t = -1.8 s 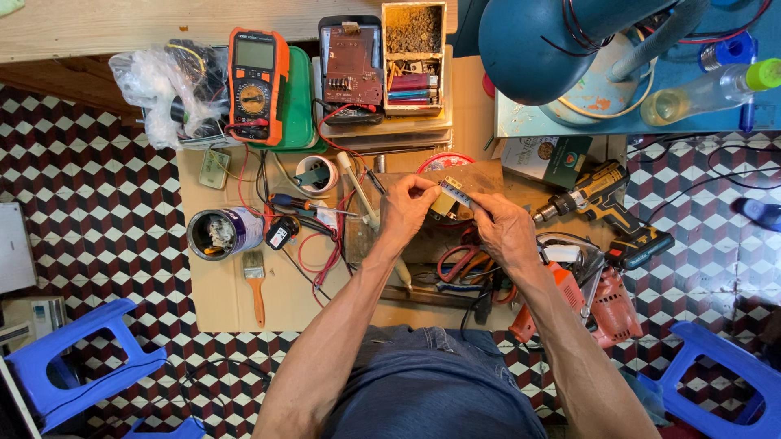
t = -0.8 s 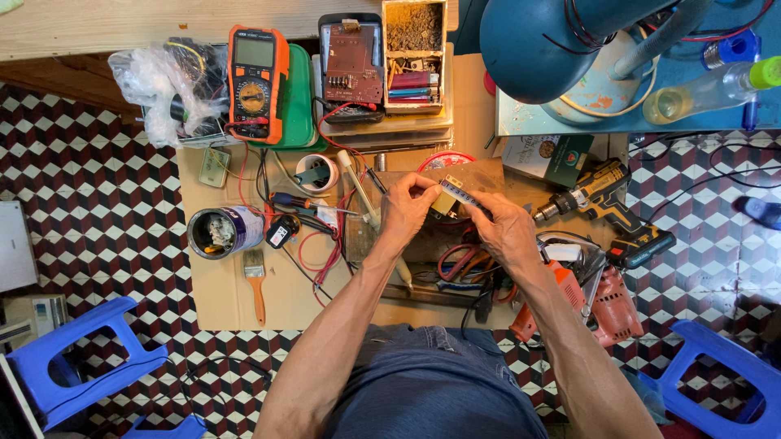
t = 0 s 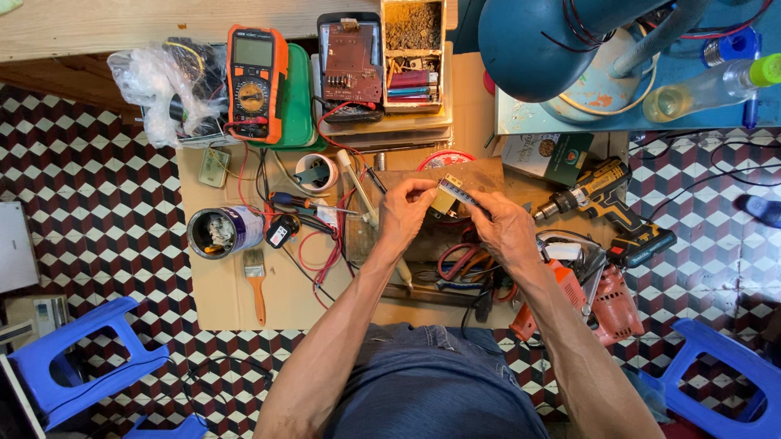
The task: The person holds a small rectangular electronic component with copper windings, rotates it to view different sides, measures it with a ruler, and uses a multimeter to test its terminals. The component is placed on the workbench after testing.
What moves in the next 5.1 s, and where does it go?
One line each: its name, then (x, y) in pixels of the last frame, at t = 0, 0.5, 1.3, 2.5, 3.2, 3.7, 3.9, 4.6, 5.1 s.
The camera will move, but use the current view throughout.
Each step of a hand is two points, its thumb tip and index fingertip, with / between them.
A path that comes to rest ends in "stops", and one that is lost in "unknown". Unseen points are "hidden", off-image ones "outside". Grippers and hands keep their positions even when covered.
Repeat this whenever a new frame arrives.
small yellow transformer: (447, 198) (446, 198) (447, 197) (457, 188) (472, 182) (470, 183) (470, 186) (471, 190) (470, 197)
metal ruler: (461, 195) (460, 195) (462, 195) (528, 234) (525, 211) (522, 210) (520, 213) (519, 211) (521, 203)
left hand: (434, 192)/(433, 184) (432, 195)/(433, 187) (433, 195)/(433, 187) (447, 181)/(432, 172) (452, 176)/(455, 174) (451, 181)/(451, 179) (451, 186)/(441, 172) (453, 179)/(454, 170) (453, 191)/(446, 168)
right hand: (469, 207)/(469, 193) (470, 208)/(469, 193) (469, 207)/(469, 195) (506, 210)/(493, 225) (499, 181)/(481, 181) (497, 181)/(481, 187) (496, 185)/(480, 187) (496, 189)/(482, 184) (494, 199)/(486, 181)

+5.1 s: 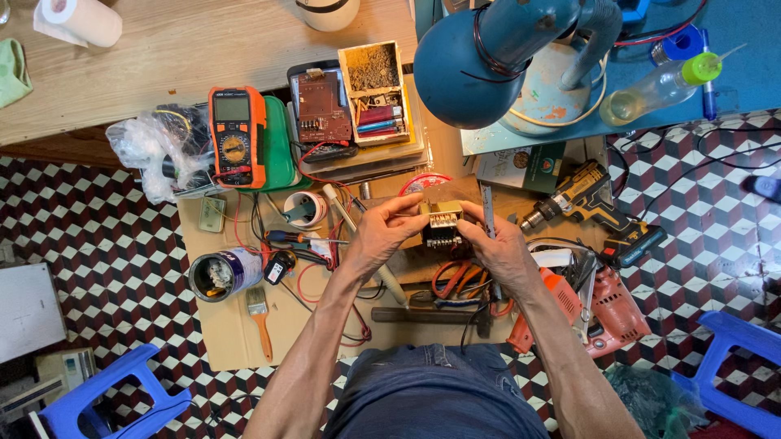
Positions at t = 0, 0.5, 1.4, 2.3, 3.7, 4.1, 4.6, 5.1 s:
small yellow transformer: (442, 224) (437, 226) (431, 228) (427, 221) stops
metal ruler: (489, 226) (482, 217) (458, 213) (457, 231) (429, 236) stops
left hand: (423, 221)/(418, 199) (423, 239)/(423, 210) (418, 240)/(417, 213) (420, 237)/(407, 216) (402, 227)/(404, 228) (402, 231)/(406, 219) stops
right hand: (462, 224)/(456, 207) (455, 236)/(451, 209) (448, 232)/(447, 208) (464, 237)/(460, 241) (440, 245)/(444, 241) stops

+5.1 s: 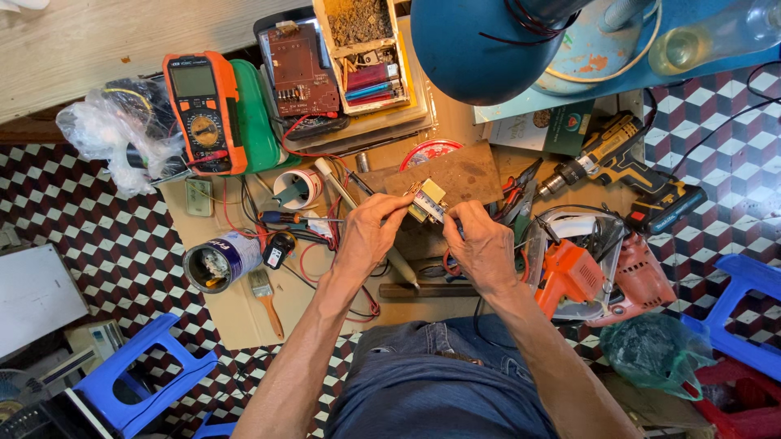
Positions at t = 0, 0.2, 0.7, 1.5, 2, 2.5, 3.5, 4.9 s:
small yellow transformer: (427, 200) (426, 201) (426, 195) (433, 189) (439, 181) (432, 175) (424, 170) (360, 155)
metal ruler: (433, 209) (432, 210) (450, 218) (437, 205) (464, 179) (464, 176) (460, 175) (415, 166)
left hand: (403, 211)/(408, 194) (402, 212)/(407, 197) (418, 228)/(399, 200) (424, 214)/(409, 191) (447, 190)/(432, 164) (439, 181)/(423, 161) (413, 144)/(419, 146) (364, 108)/(369, 120)
right hand: (446, 220)/(455, 218) (447, 221)/(455, 219) (460, 230)/(464, 231) (450, 218)/(456, 214) (477, 191)/(482, 189) (479, 187)/(483, 181) (475, 197)/(476, 193) (433, 189)/(425, 182)

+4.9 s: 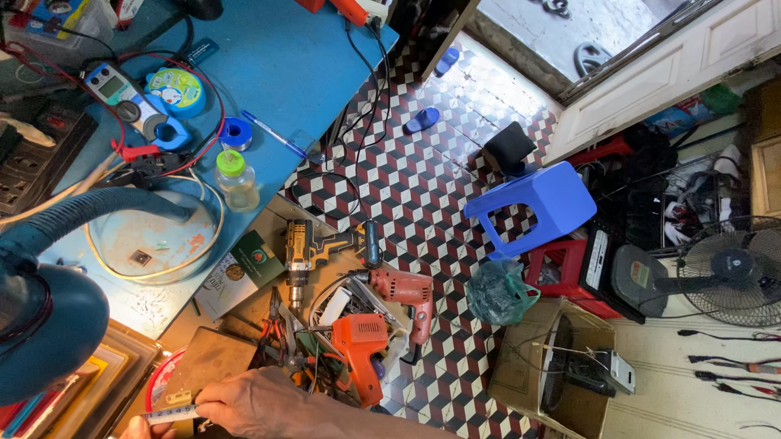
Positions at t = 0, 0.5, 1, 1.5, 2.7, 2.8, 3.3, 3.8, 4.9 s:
small yellow transformer: (181, 412) outside (199, 381) (199, 387) stops
metal ruler: (174, 415) outside (200, 364) (198, 373) stops
left hand: (146, 379)/(163, 379) (79, 431)/(104, 427) (202, 398)/(165, 397) (213, 387)/(176, 386) (216, 389)/(180, 382) stops
right hand: (206, 413)/(204, 409) (198, 429)/(194, 427) (230, 350)/(229, 342) (229, 355)/(228, 348) stops

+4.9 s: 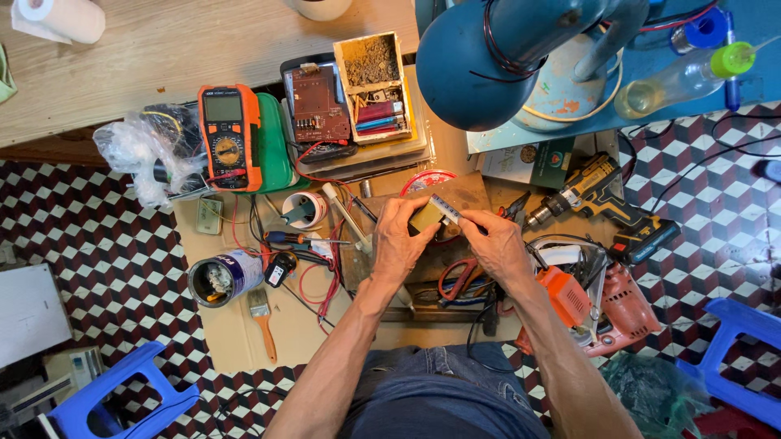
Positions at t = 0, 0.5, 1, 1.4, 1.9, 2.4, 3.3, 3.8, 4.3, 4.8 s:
small yellow transformer: (428, 217) (435, 215) (424, 214) (426, 227) (431, 228) (437, 220) (466, 151) (464, 145) (460, 152) (457, 151)
metal ruler: (448, 211) (568, 242) (564, 231) stops
left hand: (437, 228)/(425, 198) (441, 226)/(424, 206) (417, 220)/(400, 206) (404, 238)/(412, 228) (408, 235)/(421, 239) (417, 231)/(429, 233) (450, 171)/(445, 157) (448, 154)/(450, 147) (444, 152)/(446, 157) (439, 153)/(442, 164)
right hand: (464, 221)/(461, 213) (567, 260)/(576, 243) (507, 263)/(512, 242) (456, 242)/(456, 218) (450, 240)/(454, 222) (461, 229)/(456, 212) (500, 155)/(486, 137) (494, 149)/(485, 131) (485, 150)/(480, 136) (480, 149)/(478, 135)

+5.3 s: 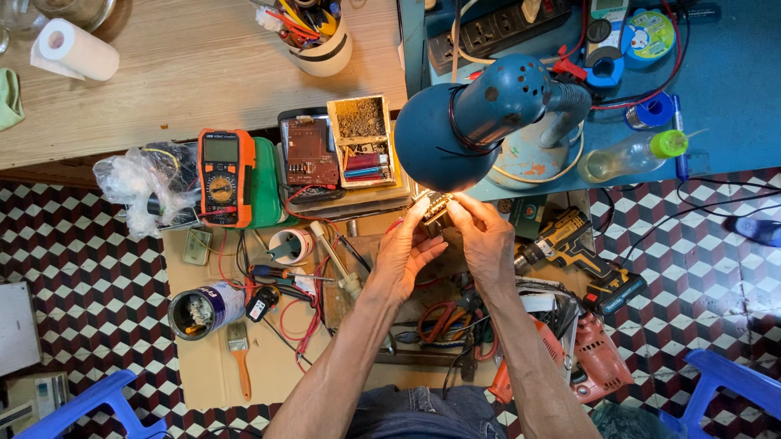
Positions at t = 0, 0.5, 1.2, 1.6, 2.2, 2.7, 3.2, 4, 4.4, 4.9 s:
small yellow transformer: (434, 207) (436, 212) (431, 220) (429, 224) (427, 230) (423, 235) (407, 259) (408, 281) stops
left hand: (420, 205)/(429, 216) (432, 213)/(435, 216) (432, 237)/(412, 212) (430, 245)/(408, 219) (431, 250)/(413, 226) (428, 253)/(411, 228) (414, 280)/(393, 248) (391, 277)/(379, 252) (342, 290)/(379, 270) (346, 330)/(351, 310)
right hand: (454, 208)/(453, 194) (464, 208)/(452, 198) (465, 228)/(452, 203) (452, 237)/(450, 208) (449, 243)/(449, 218) (445, 246)/(447, 222) (428, 274)/(431, 247) (450, 288)/(458, 264) (354, 362)/(350, 316) (376, 323)/(359, 310)

